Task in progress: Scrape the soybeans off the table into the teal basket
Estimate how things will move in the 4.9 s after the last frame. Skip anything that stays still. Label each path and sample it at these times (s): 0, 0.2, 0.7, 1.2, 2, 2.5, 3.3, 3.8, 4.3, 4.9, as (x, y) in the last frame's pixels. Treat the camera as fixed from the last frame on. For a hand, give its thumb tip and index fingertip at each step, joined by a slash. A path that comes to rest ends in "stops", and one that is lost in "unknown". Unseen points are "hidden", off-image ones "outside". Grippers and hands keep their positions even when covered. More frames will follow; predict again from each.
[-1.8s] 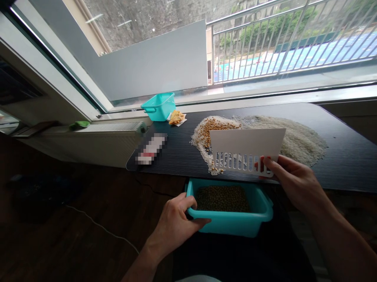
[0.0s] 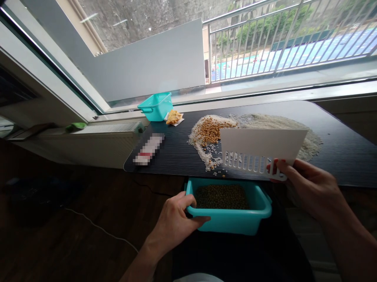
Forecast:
white slotted plastic scraper: (260, 153) (260, 157) (247, 160) (258, 150) (254, 158) (251, 157) (243, 158) (241, 163) (250, 164) (253, 156)
right hand: (273, 158)/(269, 161) (273, 166)/(268, 165) (260, 170)/(256, 172) (264, 165)/(260, 168) (262, 169)/(258, 171) (260, 170)/(256, 171) (257, 170)/(252, 172) (247, 181)/(244, 177) (254, 182)/(254, 188) (254, 174)/(256, 180)

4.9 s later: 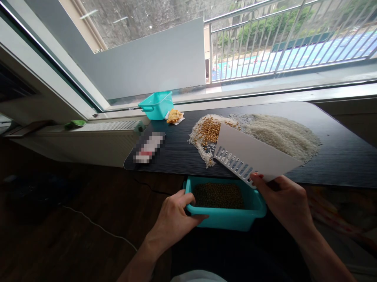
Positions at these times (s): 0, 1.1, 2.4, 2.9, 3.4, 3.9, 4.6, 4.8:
white slotted plastic scraper: (251, 155) (280, 143) (240, 149) (240, 149) (241, 151) (238, 153) (224, 158) (248, 141)
teal basket with green beans: (224, 204) (225, 204) (222, 202) (221, 201) (220, 201) (220, 201) (217, 200) (216, 200)
right hand: (251, 173)/(253, 179) (279, 161)/(284, 165) (248, 157)/(251, 166) (247, 159)/(250, 165) (247, 160)/(250, 165) (248, 162)/(248, 166) (236, 167)/(236, 170) (252, 157)/(252, 159)

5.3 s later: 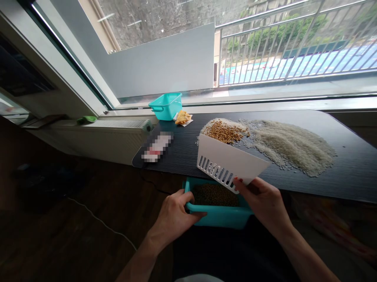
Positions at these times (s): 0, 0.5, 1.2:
white slotted plastic scraper: (227, 163) (250, 153) (303, 140)
right hand: (232, 177)/(232, 181) (254, 169)/(256, 178) (301, 157)/(305, 166)

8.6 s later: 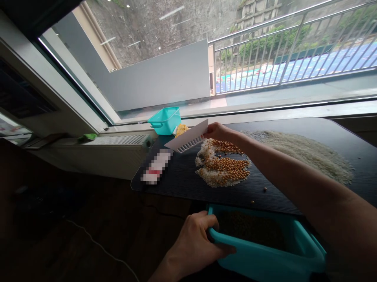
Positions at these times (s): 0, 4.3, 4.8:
white slotted plastic scraper: hidden (216, 141) (212, 125)
teal basket with green beans: (265, 242) (262, 234) (257, 236)
left hand: (230, 255)/(211, 242) (224, 242)/(218, 240) (221, 252)/(218, 246)

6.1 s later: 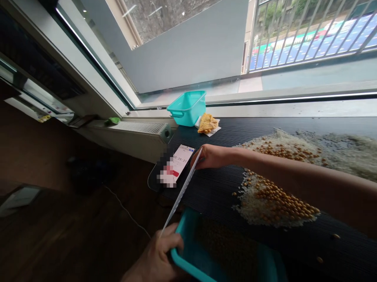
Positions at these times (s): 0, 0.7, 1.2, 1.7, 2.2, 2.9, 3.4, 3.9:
white slotted plastic scraper: (184, 188) (305, 177) outside outside (372, 251) (361, 236) (365, 235) (347, 233)
teal basket with green beans: (227, 252) outside outside outside outside outside outside outside
left hand: (190, 257)/(175, 261) outside outside outside outside outside outside outside
right hand: (193, 171)/(192, 172) (338, 182)/(319, 169) unknown

